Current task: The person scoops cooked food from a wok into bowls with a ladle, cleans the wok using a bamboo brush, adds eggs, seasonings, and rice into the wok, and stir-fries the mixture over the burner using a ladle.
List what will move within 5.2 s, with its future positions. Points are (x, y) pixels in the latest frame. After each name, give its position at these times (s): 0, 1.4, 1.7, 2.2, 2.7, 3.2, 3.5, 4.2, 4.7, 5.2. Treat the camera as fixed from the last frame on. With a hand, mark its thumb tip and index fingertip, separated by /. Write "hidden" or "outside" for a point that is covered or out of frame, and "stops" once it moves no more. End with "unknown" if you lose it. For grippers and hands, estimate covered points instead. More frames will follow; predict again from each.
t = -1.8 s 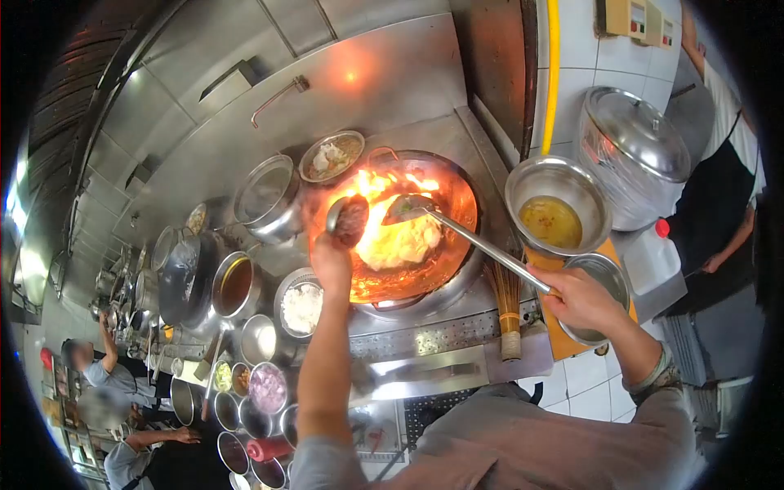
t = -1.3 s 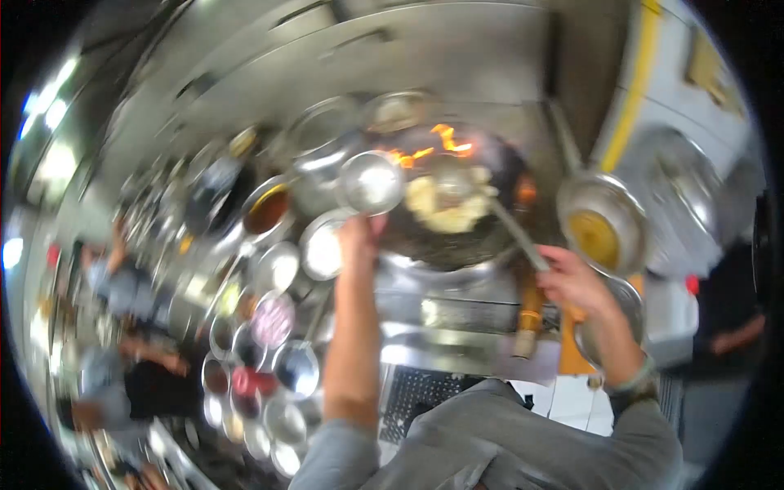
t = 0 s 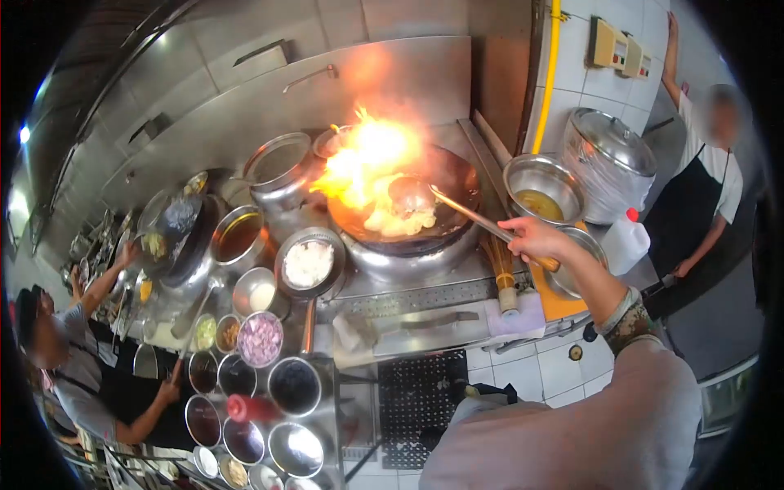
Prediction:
long steel ladle with wooden handle: (472, 217) (488, 206) (474, 193) (464, 196) (473, 189) (448, 185) (438, 193) (447, 191) (445, 201) (441, 206)
left hand: (280, 488)/(268, 480) (434, 250)/(426, 252) (431, 274)/(423, 274) (425, 247)/(418, 239) (449, 370)/(443, 367) (462, 358)/(455, 352) (449, 364)/(446, 356) (333, 295)/(324, 295) (299, 290)/(305, 294) (302, 288)/(306, 293)
right hand: (513, 249)/(497, 228) (575, 218)/(552, 206) (543, 214)/(517, 203) (529, 216)/(502, 202) (533, 229)/(516, 209) (490, 231)/(485, 209) (475, 226)/(465, 208) (502, 215)/(483, 199) (492, 255)/(483, 230) (466, 248)/(465, 230)

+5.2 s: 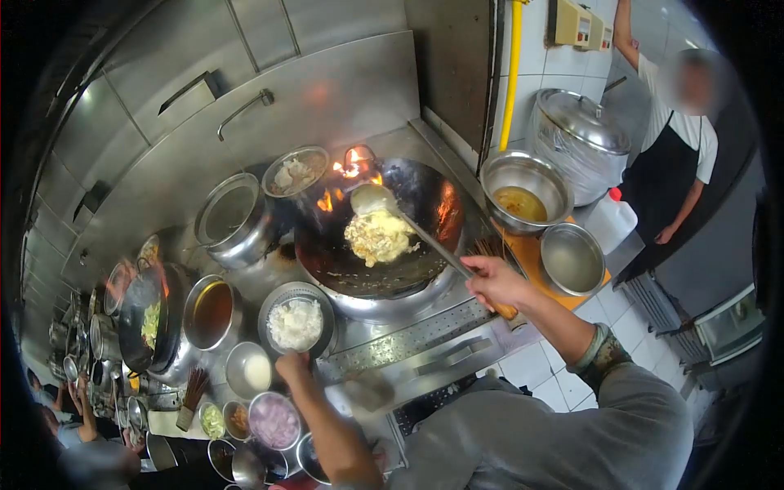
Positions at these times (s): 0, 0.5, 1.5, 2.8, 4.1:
long steel ladle with wooden handle: (431, 243) (468, 235) (494, 207) (403, 180) (444, 136)
steel rice bowl: (295, 323) (296, 311) (368, 200) hidden hidden
left hand: (294, 349)/(299, 352) (288, 351)/(292, 355) (353, 226)/(348, 215) outside (423, 291)/(416, 294)
right hand: (470, 286)/(461, 262) (538, 266)/(511, 243) (568, 251)/(548, 227) (385, 94)/(396, 114) (434, 38)/(458, 61)

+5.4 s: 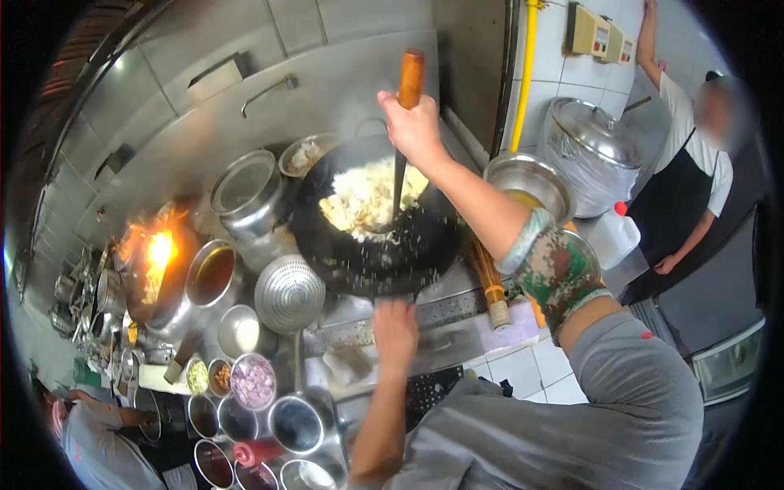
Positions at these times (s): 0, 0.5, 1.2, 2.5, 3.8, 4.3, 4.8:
long steel ladle with wooden handle: (401, 159) (412, 158) (410, 151) (394, 142) hidden hidden (425, 154)
small steel vegetable bowl: hidden hidden hidden hidden outside outside (269, 355)
left hand: (411, 310)/(407, 309) (401, 278)/(395, 273) (415, 294)/(407, 295) (384, 379)/(366, 368) outside unknown
right hand: (384, 95)/(397, 115) (409, 98)/(421, 115) (394, 85)/(404, 100) (366, 89)/(384, 103) (424, 184)/(420, 181) unknown

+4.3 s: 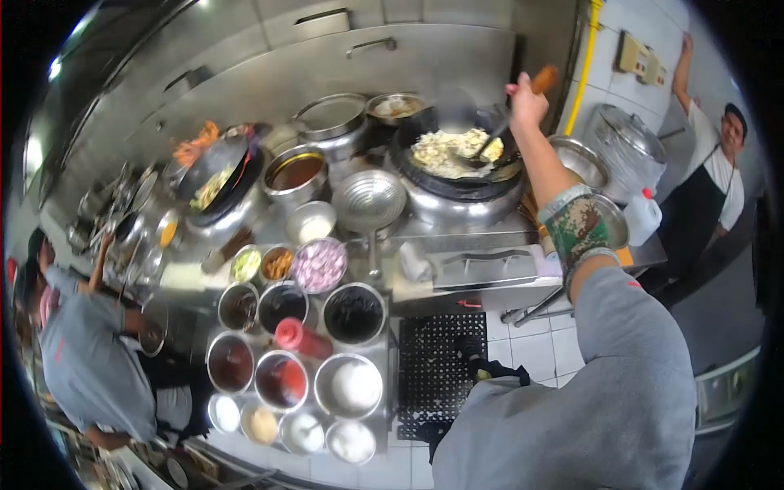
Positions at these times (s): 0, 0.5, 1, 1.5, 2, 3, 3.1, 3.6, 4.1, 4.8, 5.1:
long steel ladle with wooden handle: hidden (519, 97) (552, 71) (480, 118) (491, 109) (529, 84) (536, 64) (516, 96) (499, 91) (501, 95) (524, 84)
small steel vegetable bowl: (294, 483) (375, 206) (439, 115) (250, 419) hidden hidden hidden hidden hidden hidden hidden
perforated steel skimmer: (370, 201) (370, 201) (370, 201) (370, 201) (370, 201) (369, 164) (389, 142) (363, 190) (369, 201) stops

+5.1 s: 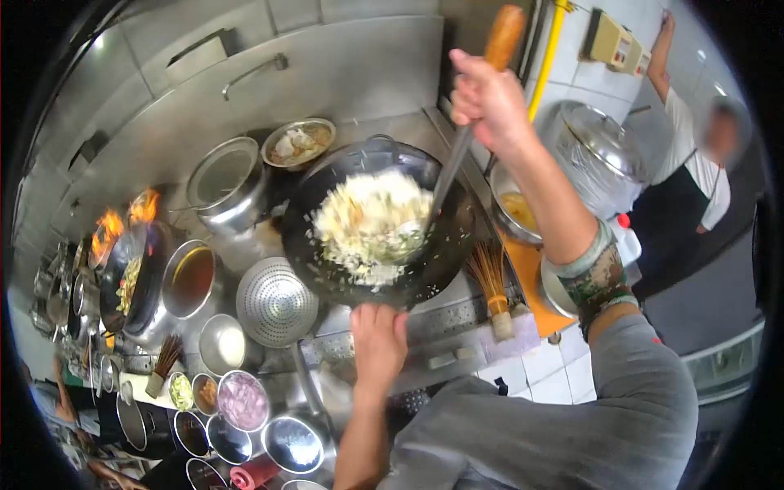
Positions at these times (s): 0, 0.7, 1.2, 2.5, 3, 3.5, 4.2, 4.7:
long steel ladle with wooden handle: (459, 149) (415, 131) (397, 159) (456, 145) (412, 129) (440, 162) (437, 132) (377, 152)
large black wok: (379, 224) (376, 212) (376, 212) (379, 222) (387, 211) (387, 225) (376, 213) (376, 213)
left hand: (403, 318)/(396, 317) (434, 380)/(429, 378) (437, 410)/(431, 403) (406, 308)/(398, 304) (396, 290)/(387, 281) (429, 330)/(422, 330) (381, 376)/(348, 358) (278, 467)/outside
right hand: (459, 53)/(479, 82) (397, 42)/(423, 57) (373, 106)/(385, 124) (453, 51)/(469, 80) (418, 59)/(430, 80) (439, 68)/(454, 94) (430, 66)/(445, 82) (385, 87)/(377, 96)

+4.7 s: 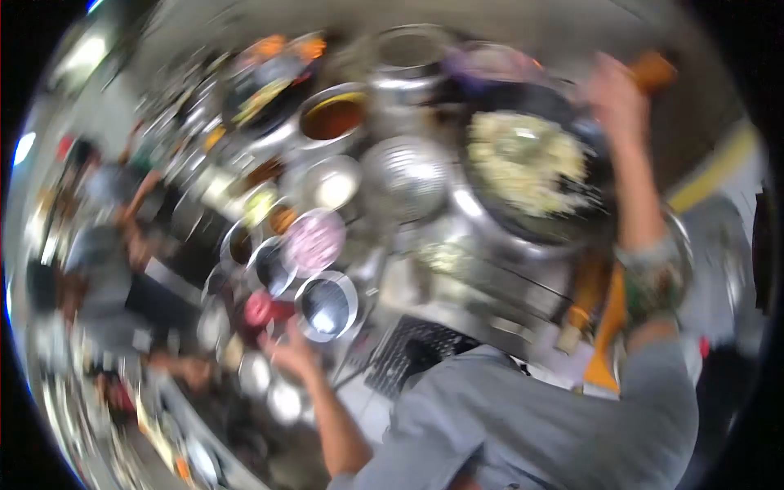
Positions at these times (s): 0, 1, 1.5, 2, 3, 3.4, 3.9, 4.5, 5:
long steel ladle with wooden handle: (578, 110) (623, 139) (659, 215) (679, 171) (585, 135) (612, 137) (655, 165) (670, 167) (623, 115)
large black wok: (537, 165) (537, 165) (537, 165) (537, 165) (537, 165) (543, 164) (539, 205) (544, 170) (565, 163)
red squeeze bottle: (268, 310) (325, 279) (474, 159) (472, 174) (268, 315) stops
left hand: (296, 320)/(264, 332) (358, 285)/(310, 226) (507, 168)/(495, 137) (504, 165)/(494, 134) (273, 304)/(241, 314) (535, 264)/(531, 242) (507, 319)/(504, 312) (522, 260)/(516, 252) (528, 243)/(530, 225)
right hand: (613, 61)/(602, 63) (638, 87)/(636, 119) (701, 192)/(689, 220) (723, 162)/(714, 178) (600, 73)/(600, 88) (648, 80)/(651, 99) (701, 100)/(701, 127) (714, 89)/(715, 129) (644, 62)/(645, 81)

